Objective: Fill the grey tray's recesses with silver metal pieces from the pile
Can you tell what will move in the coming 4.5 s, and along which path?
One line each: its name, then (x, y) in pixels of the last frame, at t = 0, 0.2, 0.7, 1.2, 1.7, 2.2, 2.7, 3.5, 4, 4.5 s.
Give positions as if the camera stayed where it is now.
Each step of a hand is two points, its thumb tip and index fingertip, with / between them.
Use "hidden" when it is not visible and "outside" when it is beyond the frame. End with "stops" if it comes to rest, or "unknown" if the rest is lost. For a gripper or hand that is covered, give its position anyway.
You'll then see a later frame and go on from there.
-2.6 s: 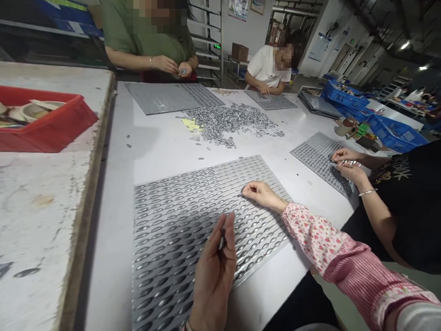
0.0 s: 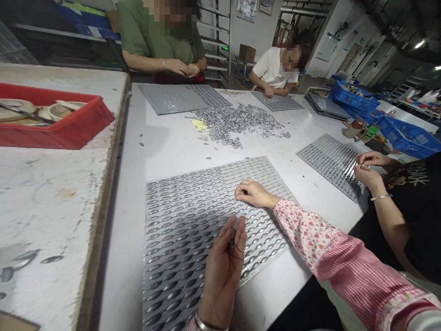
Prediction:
left hand: (232, 232)/(231, 216) (231, 230)/(232, 215) (221, 225)/(231, 215) (233, 230)/(234, 219) (232, 230)/(235, 219) (233, 230)/(235, 220) (234, 229)/(236, 220) (230, 227)/(235, 217) (221, 222)/(234, 218) (225, 221)/(234, 217)
right hand: (235, 199)/(238, 198) (235, 198)/(237, 197) (231, 226)/(230, 221) (249, 189)/(248, 191) (242, 193)/(243, 195) (239, 192)/(240, 195) (238, 191)/(240, 194) (241, 198)/(243, 198) (232, 236)/(231, 232) (236, 233)/(233, 236)

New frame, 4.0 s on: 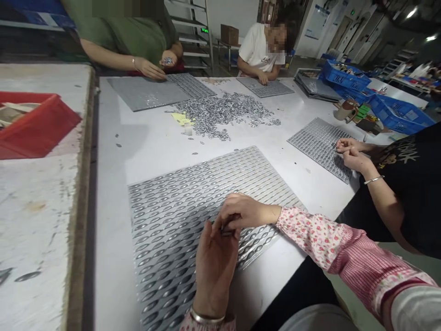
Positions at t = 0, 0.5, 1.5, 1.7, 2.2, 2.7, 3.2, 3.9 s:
left hand: (212, 218)/(224, 212) (215, 216)/(223, 212) (223, 223)/(222, 213) (211, 221)/(218, 209) (218, 220)/(219, 208) (224, 225)/(222, 213) (221, 221)/(222, 211) (209, 217)/(219, 211)
right hand: (224, 230)/(223, 226) (228, 227)/(225, 230) (222, 187)/(229, 187) (221, 191)/(226, 191) (224, 229)/(224, 228) (232, 181)/(235, 184) (231, 183)/(235, 183) (223, 228)/(221, 226)

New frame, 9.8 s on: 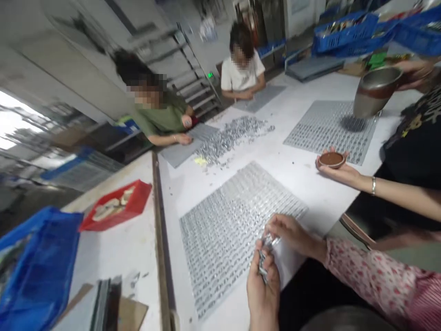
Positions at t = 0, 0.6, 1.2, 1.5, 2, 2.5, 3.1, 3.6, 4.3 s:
handful of silver metal pieces: hidden (227, 233) (231, 235) (233, 234) (236, 235) stops
right hand: (269, 230)/(270, 238) (239, 194)/(242, 195) (239, 197)/(242, 197) (242, 201)/(245, 200) (225, 223)/(232, 220) (231, 198)/(232, 199) (226, 207)/(231, 207) (228, 207)/(231, 206) (238, 196)/(238, 196)

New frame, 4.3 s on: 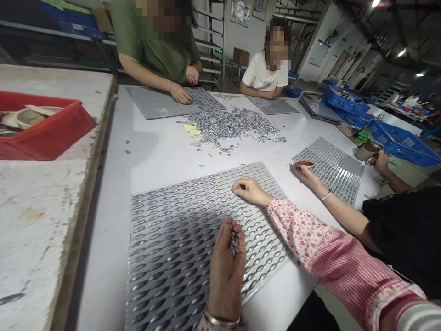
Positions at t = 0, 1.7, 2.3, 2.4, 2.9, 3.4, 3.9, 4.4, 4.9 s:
right hand: (235, 192)/(234, 192) (232, 225)/(231, 226) (226, 188)/(228, 189) (225, 189)/(227, 190) (228, 190)/(231, 191) (231, 225)/(232, 222) (233, 188)/(234, 189) (231, 192)/(234, 193) (228, 199)/(230, 199)

